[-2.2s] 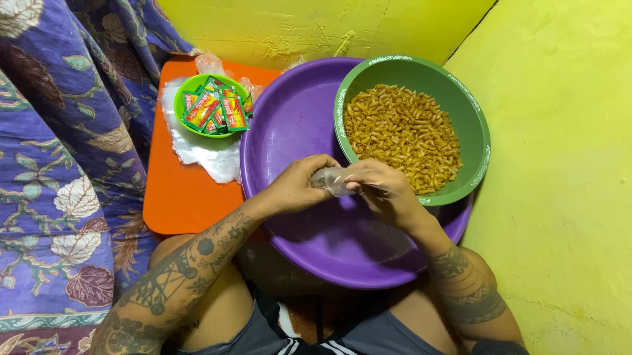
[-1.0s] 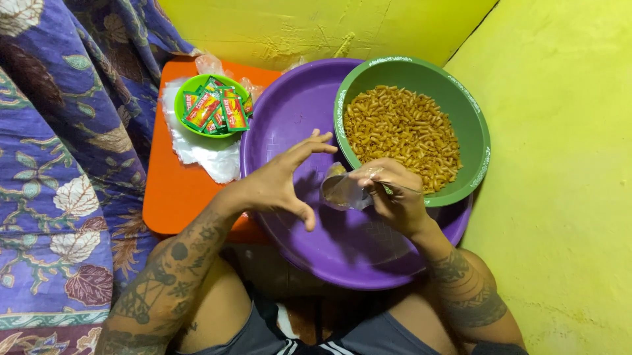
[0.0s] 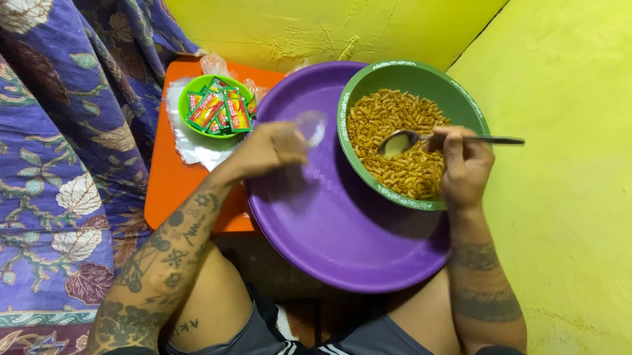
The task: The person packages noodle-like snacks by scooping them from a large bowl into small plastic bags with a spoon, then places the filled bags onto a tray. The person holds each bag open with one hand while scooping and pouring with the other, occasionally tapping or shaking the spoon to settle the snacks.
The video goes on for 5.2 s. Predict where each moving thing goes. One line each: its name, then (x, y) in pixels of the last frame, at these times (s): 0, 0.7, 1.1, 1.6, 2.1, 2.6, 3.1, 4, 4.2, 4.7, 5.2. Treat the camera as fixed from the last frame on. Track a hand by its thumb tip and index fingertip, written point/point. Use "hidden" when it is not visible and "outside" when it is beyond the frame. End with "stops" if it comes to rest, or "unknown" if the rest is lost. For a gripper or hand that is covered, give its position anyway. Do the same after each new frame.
small clear plastic bag: (304, 134) (289, 123) (293, 124) (295, 127) (305, 134) (306, 137) (307, 139) (305, 124) (293, 119) (309, 129) (314, 140)
metal spoon: (444, 139) (425, 141) (401, 150) (413, 152) (430, 144) (436, 146) (411, 144) (442, 133) (445, 125) (452, 126) (431, 131)
left hand: (305, 163)/(302, 145) (291, 134)/(284, 125) (291, 136)/(286, 129) (293, 135)/(287, 130) (306, 149)/(293, 141) (303, 151)/(293, 144) (301, 153)/(293, 148) (312, 155)/(305, 150) (314, 149)/(306, 138) (312, 157)/(306, 151) (316, 162)/(310, 159)
right hand: (451, 131)/(434, 130) (419, 137)/(409, 134) (389, 153)/(384, 146) (402, 148)/(393, 139) (424, 151)/(418, 145) (429, 138)/(427, 129) (413, 156)/(417, 141) (457, 112)/(433, 132) (438, 122)/(436, 121) (465, 120)/(440, 124) (440, 122)/(420, 128)

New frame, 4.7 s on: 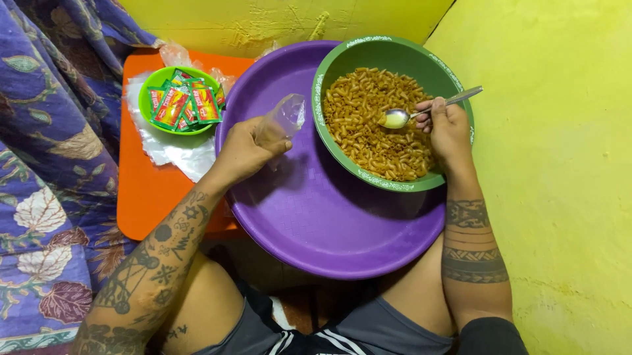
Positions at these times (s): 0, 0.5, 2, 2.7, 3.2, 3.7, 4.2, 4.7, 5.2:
small clear plastic bag: (283, 120) (290, 131) (307, 173) (317, 187) (312, 171) (271, 114) (274, 118) stops
metal spoon: (431, 106) (411, 113) (331, 175) (351, 167) (382, 162) (418, 116) (406, 118) stops
left hand: (290, 149)/(283, 143) (293, 154)/(287, 152) (310, 190)/(309, 180) (307, 220)/(313, 189) (302, 209)/(311, 184) (276, 141)/(263, 125) (274, 140)/(264, 130) stops
right hand: (443, 99)/(419, 105) (418, 103)/(399, 111) (314, 173)/(309, 172) (340, 169)/(333, 176) (353, 160)/(339, 154) (408, 116)/(401, 118) (412, 108)/(400, 115) (408, 114)/(399, 120) (407, 115)/(396, 118)

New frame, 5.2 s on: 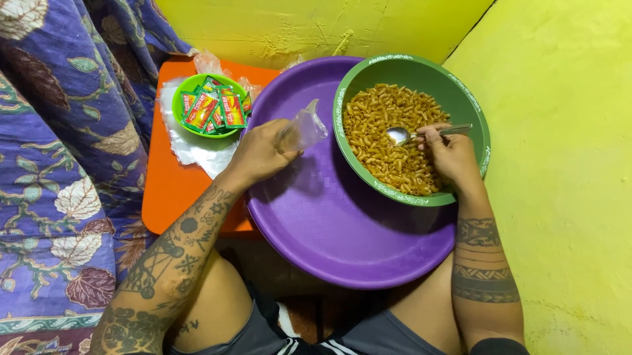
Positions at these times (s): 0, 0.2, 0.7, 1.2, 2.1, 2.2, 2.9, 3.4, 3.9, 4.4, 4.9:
small clear plastic bag: (303, 129) (303, 129) (302, 129) (300, 127) (303, 124) (302, 127) (312, 138) (332, 164) (329, 171) (329, 174) (324, 166)
metal spoon: (427, 133) (432, 127) (428, 130) (436, 127) (432, 134) (431, 133) (433, 131) (406, 141) (360, 177) (359, 171) (397, 153)
left hand: (296, 149)/(292, 139) (296, 150)/(292, 140) (296, 150)/(291, 140) (300, 153)/(290, 140) (319, 162)/(312, 145) (317, 161)/(309, 147) (313, 169)/(310, 160) (325, 191)/(325, 169) (332, 195)/(332, 176) (334, 198)/(328, 181) (328, 184)/(324, 170)
right hand: (428, 130)/(417, 133) (439, 121)/(426, 123) (430, 126)/(418, 128) (444, 120)/(430, 125) (438, 127)/(425, 131) (436, 125)/(424, 130) (440, 124)/(426, 128) (409, 134)/(395, 138) (351, 174)/(344, 171) (347, 170)/(336, 166) (398, 154)/(385, 144)

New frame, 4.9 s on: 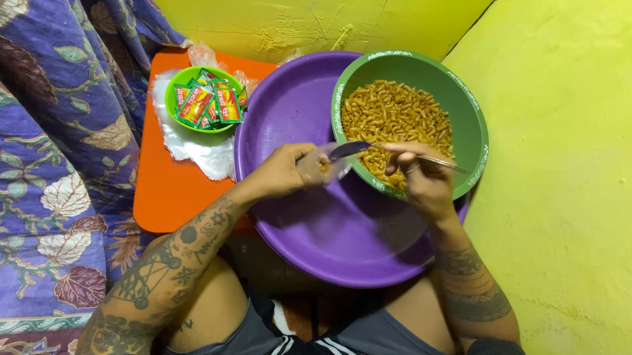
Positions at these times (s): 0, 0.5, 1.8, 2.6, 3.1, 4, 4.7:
small clear plastic bag: (322, 165) (326, 167) (326, 168) (329, 169) (336, 179) (330, 169) (330, 163)
metal spoon: (397, 152) (385, 158) (368, 179) (362, 164) (368, 166) (363, 166) (360, 166)
left hand: (326, 183)/(322, 168) (324, 186)/(320, 172) (320, 189)/(323, 172) (327, 194)/(327, 171) (327, 211)/(334, 175) (324, 187)/(323, 167) (323, 181)/(325, 161)
right hand: (398, 154)/(385, 143) (345, 182)/(358, 184) (360, 175)/(343, 177) (370, 160)/(358, 136) (369, 163)/(356, 157) (362, 164)/(357, 162) (361, 170)/(354, 167)

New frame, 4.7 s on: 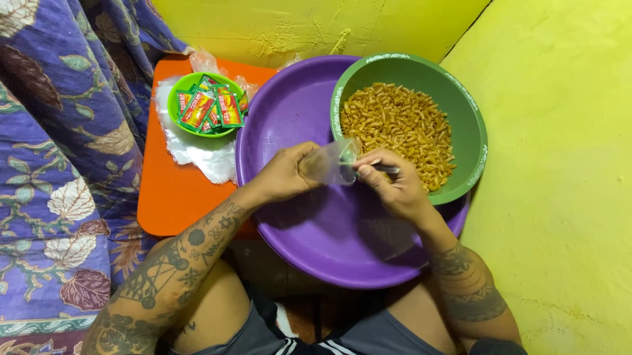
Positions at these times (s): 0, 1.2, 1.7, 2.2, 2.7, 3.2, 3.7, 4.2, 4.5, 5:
small clear plastic bag: (330, 163) (294, 120) (295, 123) (297, 126) (296, 124) (296, 120) (323, 161) (324, 174) (322, 171) (324, 160)
metal spoon: (359, 166) (429, 119) (419, 122) (436, 116) (419, 123) (431, 126) (422, 132) (358, 174) (352, 174) (370, 156)
left hand: (323, 181)/(324, 161) (287, 131)/(284, 122) (284, 134)/(282, 123) (285, 136)/(283, 124) (285, 136)/(283, 125) (289, 141)/(283, 132) (309, 189)/(310, 174) (312, 192)/(318, 176) (314, 189)/(316, 176) (320, 180)/(314, 169)
right hand: (360, 169)/(354, 167) (438, 118)/(427, 114) (444, 112)/(426, 116) (446, 118)/(438, 113) (427, 122)/(414, 118) (449, 115)/(434, 120) (442, 120)/(426, 126) (350, 173)/(344, 169) (345, 174)/(339, 168) (372, 162)/(364, 156)

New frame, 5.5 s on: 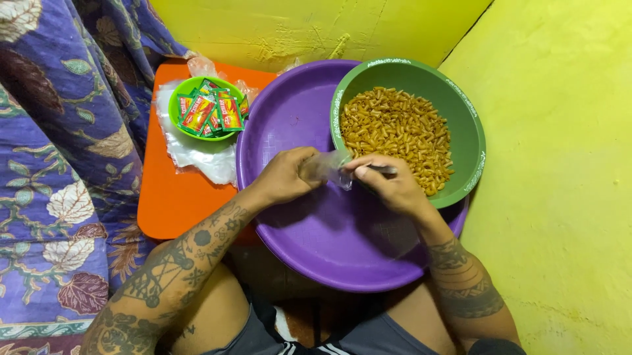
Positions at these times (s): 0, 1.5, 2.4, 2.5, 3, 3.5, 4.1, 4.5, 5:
small clear plastic bag: (327, 168) (329, 167) (326, 171) (328, 170) (329, 173) (333, 182) (331, 178) (338, 173) (335, 152)
metal spoon: (359, 169) (368, 171) (357, 170) (360, 170) (364, 171) (367, 175) (362, 177) (375, 165) (380, 159)
left hand: (321, 180)/(321, 167) (320, 177)/(320, 164) (320, 181)/(324, 162) (321, 183)/(323, 162) (318, 182)/(326, 161) (324, 187)/(333, 167) (323, 189)/(331, 167) (337, 216)/(345, 179) (326, 177)/(324, 144)
right hand: (357, 173)/(346, 167) (369, 172)/(359, 168) (359, 178)/(349, 173) (366, 179)/(356, 173) (374, 174)/(362, 170) (362, 182)/(352, 177) (348, 183)/(341, 174) (368, 164)/(362, 157) (372, 155)/(369, 151)

